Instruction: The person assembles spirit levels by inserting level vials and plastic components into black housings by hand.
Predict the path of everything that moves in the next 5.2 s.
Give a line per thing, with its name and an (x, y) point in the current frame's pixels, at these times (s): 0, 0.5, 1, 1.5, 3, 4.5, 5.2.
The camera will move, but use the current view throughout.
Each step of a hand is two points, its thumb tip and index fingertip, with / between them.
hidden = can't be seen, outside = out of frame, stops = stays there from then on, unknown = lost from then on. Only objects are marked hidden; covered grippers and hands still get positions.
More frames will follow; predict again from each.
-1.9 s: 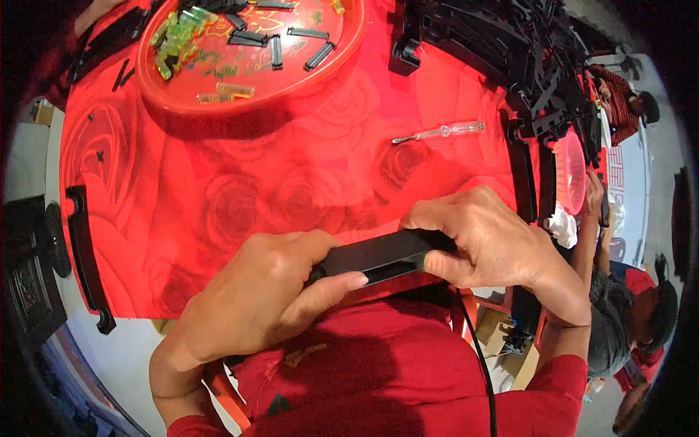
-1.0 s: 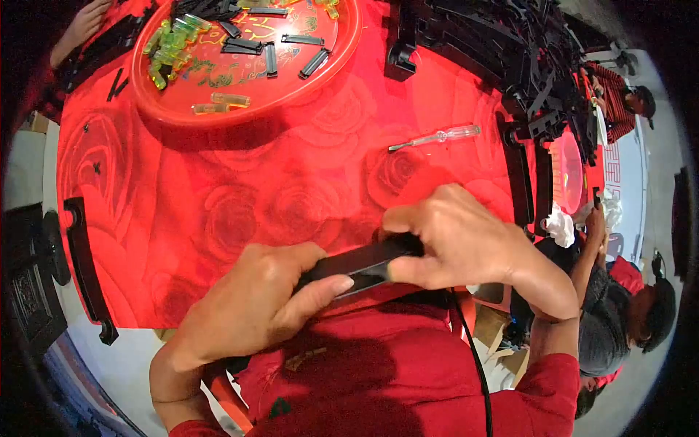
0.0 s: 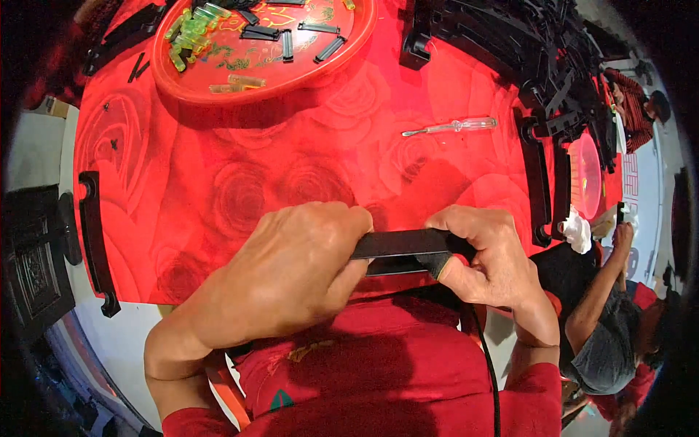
long black spirit level housing: (391, 250) (398, 242) (389, 239) (383, 239) (374, 246) (365, 238) (366, 232)
left hand: (352, 260)/(353, 241) (364, 273)/(368, 220) (353, 261)/(363, 217) (354, 262)/(364, 219) (339, 264)/(347, 227) (342, 265)/(347, 249) (334, 252)/(345, 238)
right hand: (431, 261)/(430, 236) (441, 252)/(452, 242) (439, 247)/(436, 217) (417, 249)/(432, 220) (426, 246)/(417, 222) (411, 260)/(384, 240) (416, 253)/(393, 230)

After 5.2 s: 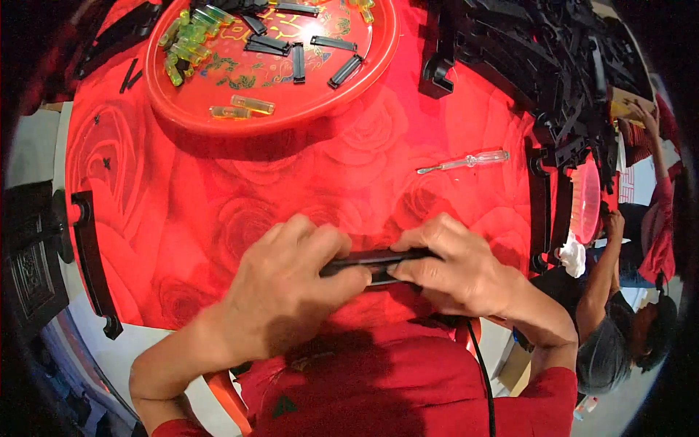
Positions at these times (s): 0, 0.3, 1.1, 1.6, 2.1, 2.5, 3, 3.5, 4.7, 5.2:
long black spirit level housing: (374, 267) (384, 289) (381, 280) (378, 280) (374, 283) (377, 283) (377, 300) (379, 261) (372, 290) (361, 300)
left hand: (342, 287)/(354, 275) (343, 288)/(351, 263) (343, 314)/(358, 298) (338, 301)/(355, 298) (340, 301)/(351, 297) (329, 303)/(343, 300) (334, 321)/(334, 293) (319, 275)/(316, 230) (323, 319)/(338, 293) (330, 320)/(336, 313)
right hand: (419, 284)/(400, 266) (433, 296)/(409, 285) (429, 295)/(414, 276) (432, 293)/(411, 282) (431, 303)/(407, 282) (442, 294)/(431, 259) (438, 305)/(430, 272) (432, 273)/(430, 232) (433, 305)/(418, 289) (416, 314)/(387, 304)

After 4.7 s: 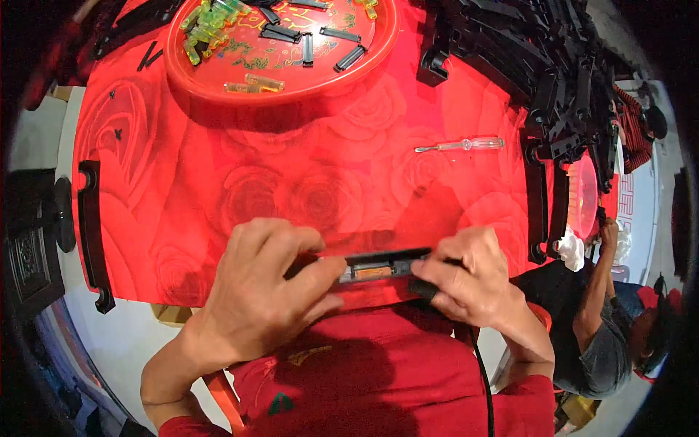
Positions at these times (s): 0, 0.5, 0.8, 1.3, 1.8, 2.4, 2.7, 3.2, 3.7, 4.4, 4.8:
long black spirit level housing: (371, 268) (359, 279) (356, 282) (359, 274) (367, 277) (349, 262) (346, 275) (354, 268) (358, 274) (360, 251) (351, 251)
small black plastic clip: (340, 34) (340, 34) (340, 34) (340, 34) (340, 34) (340, 34) (340, 34) (340, 34) (340, 34) (338, 45) (330, 97)
left hand: (320, 297)/(337, 264) (328, 300)/(334, 290) (328, 305)/(337, 299) (330, 297)/(348, 283) (334, 309)/(360, 294) (327, 283)/(329, 241) (332, 298)/(326, 255) (344, 297)/(336, 250) (345, 296)/(335, 251) (345, 283)/(345, 234) (308, 235)/(302, 200)
right hand: (432, 289)/(417, 267) (415, 297)/(386, 283) (414, 305)/(381, 286) (403, 299)/(365, 284) (419, 291)/(396, 277) (403, 268)/(381, 234) (399, 280)/(382, 248) (387, 272)/(391, 239) (414, 269)/(392, 244) (370, 49)/(360, 36) (367, 87)/(363, 60)

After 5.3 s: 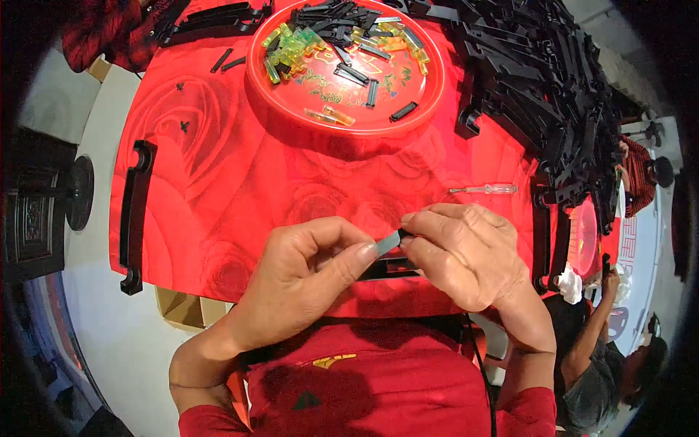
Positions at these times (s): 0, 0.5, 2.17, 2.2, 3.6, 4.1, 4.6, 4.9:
long black spirit level housing: (395, 265) (395, 265) (447, 285) (448, 284) (450, 277) (445, 276) stops
small black plastic clip: (388, 243) (410, 260) hidden hidden hidden hidden hidden hidden
left hand: (371, 249)/(377, 257) (383, 270)/(382, 261) (417, 304)/(439, 278) (418, 302)/(441, 276) (426, 286)/(442, 269) (422, 286)/(434, 272) stops
right hand: (416, 256)/(413, 240) (433, 270)/(435, 257) (479, 308)/(479, 296) (481, 307)/(480, 293) (478, 298)/(485, 278) (475, 287)/(479, 276) (472, 290)/(480, 275) (469, 288)/(481, 272)

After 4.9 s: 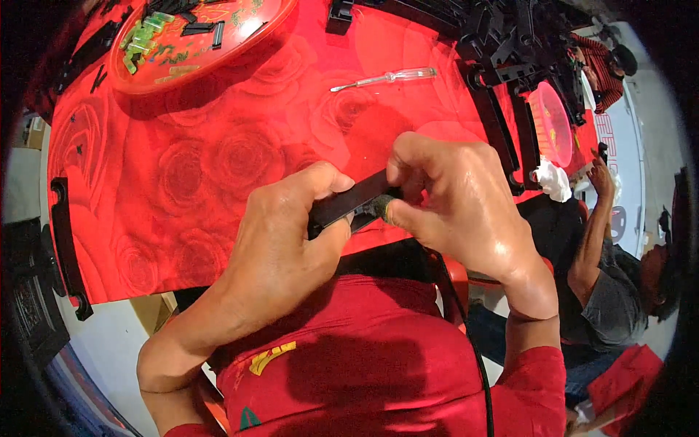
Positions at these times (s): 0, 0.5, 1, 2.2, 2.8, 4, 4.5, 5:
right hand: (402, 205)/(408, 178) (397, 197)/(406, 177) (396, 190)/(403, 175) (419, 199)/(417, 188) (419, 208)/(412, 191) (402, 210)/(406, 191) (395, 204)/(400, 190) (404, 201)/(407, 182)

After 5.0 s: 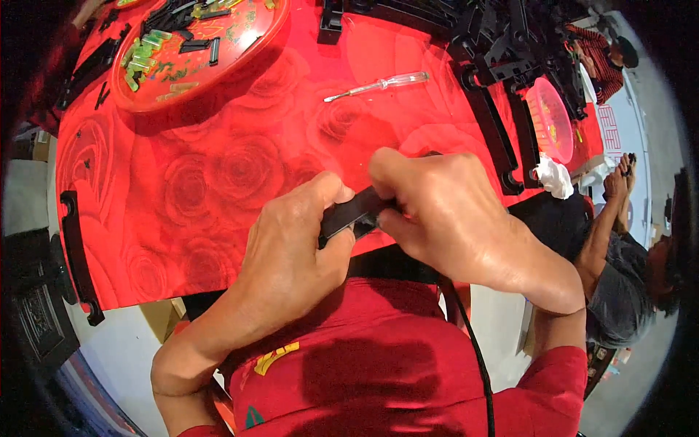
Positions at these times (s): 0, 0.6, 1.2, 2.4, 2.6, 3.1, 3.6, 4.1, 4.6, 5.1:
long black spirit level housing: (363, 209) (349, 212) (342, 207) (332, 201) (332, 198) (328, 190) (328, 195) (331, 193) stops
left hand: (339, 231)/(338, 207) (318, 237)/(314, 214) (330, 220)/(327, 195) (316, 233)/(314, 200) (316, 227)/(311, 195) (311, 215)/(312, 177) (322, 215)/(315, 181) (323, 213)/(314, 188) (321, 210)/(313, 183) (320, 208)/(309, 184)
right hand: (399, 206)/(399, 188) (393, 219)/(391, 205) (387, 213)/(377, 192) (373, 215)/(372, 196) (395, 190)/(388, 169) (371, 212)/(358, 186) (366, 210)/(362, 196) (372, 207)/(359, 199) (373, 205)/(357, 190) (380, 179)/(357, 142)

